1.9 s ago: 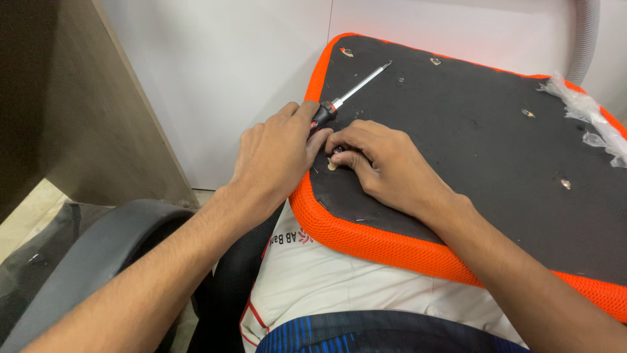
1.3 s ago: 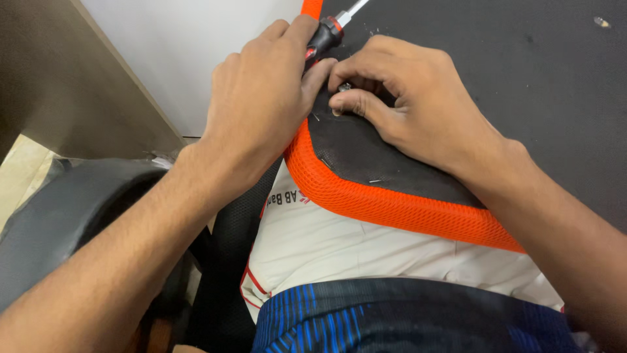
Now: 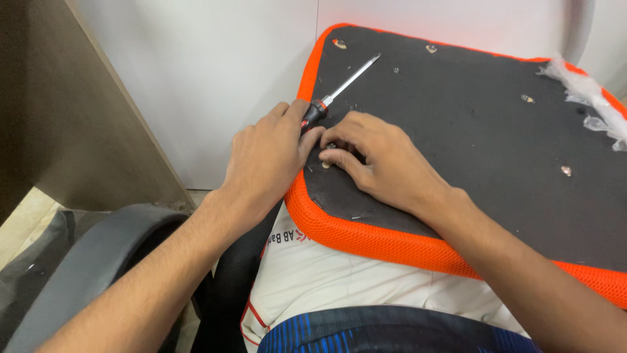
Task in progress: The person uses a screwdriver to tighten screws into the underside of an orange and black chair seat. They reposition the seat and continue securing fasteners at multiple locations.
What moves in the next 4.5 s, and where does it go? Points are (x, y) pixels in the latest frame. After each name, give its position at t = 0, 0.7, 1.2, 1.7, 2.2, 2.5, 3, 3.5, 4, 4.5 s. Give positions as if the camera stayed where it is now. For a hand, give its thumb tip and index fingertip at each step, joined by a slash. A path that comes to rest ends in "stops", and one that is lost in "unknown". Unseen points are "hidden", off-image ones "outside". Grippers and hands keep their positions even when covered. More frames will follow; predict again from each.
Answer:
right hand: (326, 157)/(328, 144) (331, 155)/(325, 147) (334, 154)/(323, 146) (326, 160)/(326, 146) (325, 160)/(322, 144) (332, 152)/(325, 142) (324, 161)/(325, 144) (339, 152)/(324, 145) (325, 166)/(317, 144) (323, 160)/(327, 143)

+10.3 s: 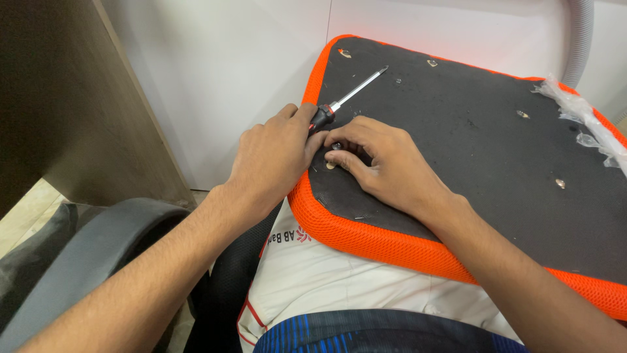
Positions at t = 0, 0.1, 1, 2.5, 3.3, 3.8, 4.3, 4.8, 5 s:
small dark screw: (337, 147) (337, 147) (334, 152) (335, 148) (335, 154) (335, 151) (335, 147) (342, 158) (363, 121)
right hand: (332, 158)/(329, 145) (333, 155)/(330, 145) (334, 159)/(327, 146) (339, 152)/(331, 140) (353, 154)/(328, 148) (337, 150)/(331, 141) (338, 150)/(331, 138) (350, 154)/(337, 158) (375, 121)/(359, 118)

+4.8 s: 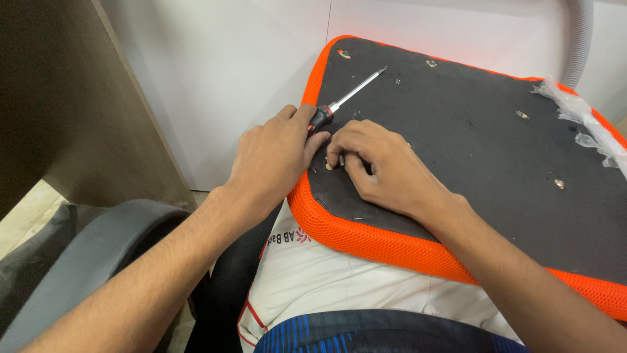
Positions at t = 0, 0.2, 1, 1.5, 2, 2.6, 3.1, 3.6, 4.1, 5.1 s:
red and black screwdriver: (330, 110) (331, 109) (405, 93) (401, 92) (406, 96) (405, 100) (406, 104) (405, 103) (424, 113) (482, 65)
small dark screw: (341, 160) (361, 123) (437, 128) (418, 133) hidden hidden hidden hidden (411, 140) (416, 133)
left hand: (324, 134)/(309, 121) (326, 136)/(309, 120) (415, 112)/(400, 126) (407, 115)/(389, 114) (410, 123)/(396, 124) (402, 130)/(394, 132) (401, 131)/(387, 105) (400, 128)/(380, 96) (410, 106)/(397, 82) (419, 140)/(417, 121)
right hand: (348, 156)/(336, 159) (374, 122)/(358, 120) (431, 130)/(425, 126) (414, 136)/(420, 125) (410, 136)/(413, 127) (413, 135)/(418, 133) (410, 137)/(418, 140) (410, 135)/(417, 133) (430, 126)/(428, 105) (474, 65)/(467, 62)

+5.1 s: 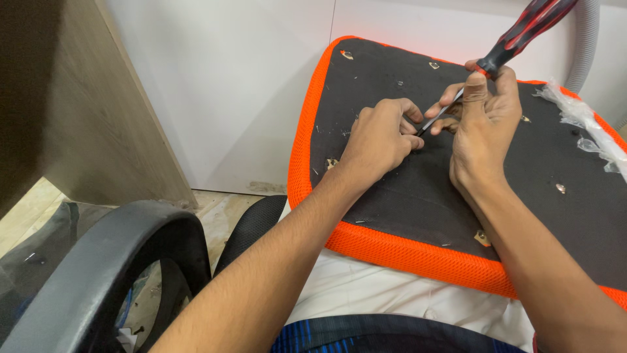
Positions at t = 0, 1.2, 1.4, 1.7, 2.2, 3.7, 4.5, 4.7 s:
red and black screwdriver: (482, 71) (442, 60) (448, 62) (465, 66) (458, 66) (442, 68) (454, 70) (459, 73)
left hand: (418, 144)/(416, 125) (420, 133)/(416, 122) (420, 129)/(425, 115) (423, 133)/(430, 128) (421, 127)/(430, 125) (421, 128)/(426, 125) (422, 125)/(424, 123) (421, 128)/(429, 126)
right hand: (474, 71)/(467, 67) (423, 95)/(426, 95) (425, 93)/(429, 96) (436, 93)/(432, 95) (436, 93)/(429, 93) (431, 95)/(425, 98) (431, 91)/(433, 105) (439, 91)/(427, 103)

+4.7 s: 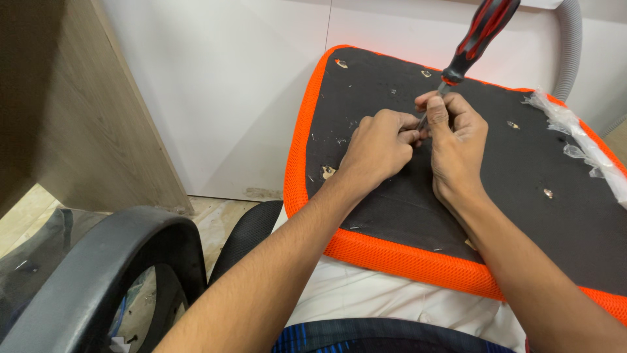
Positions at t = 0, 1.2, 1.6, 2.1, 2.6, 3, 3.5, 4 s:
red and black screwdriver: (450, 80) (445, 82) (443, 81) (437, 81) (436, 81) (439, 81) (435, 81) (431, 82)
right hand: (432, 98)/(420, 109) (422, 99)/(426, 108) stops

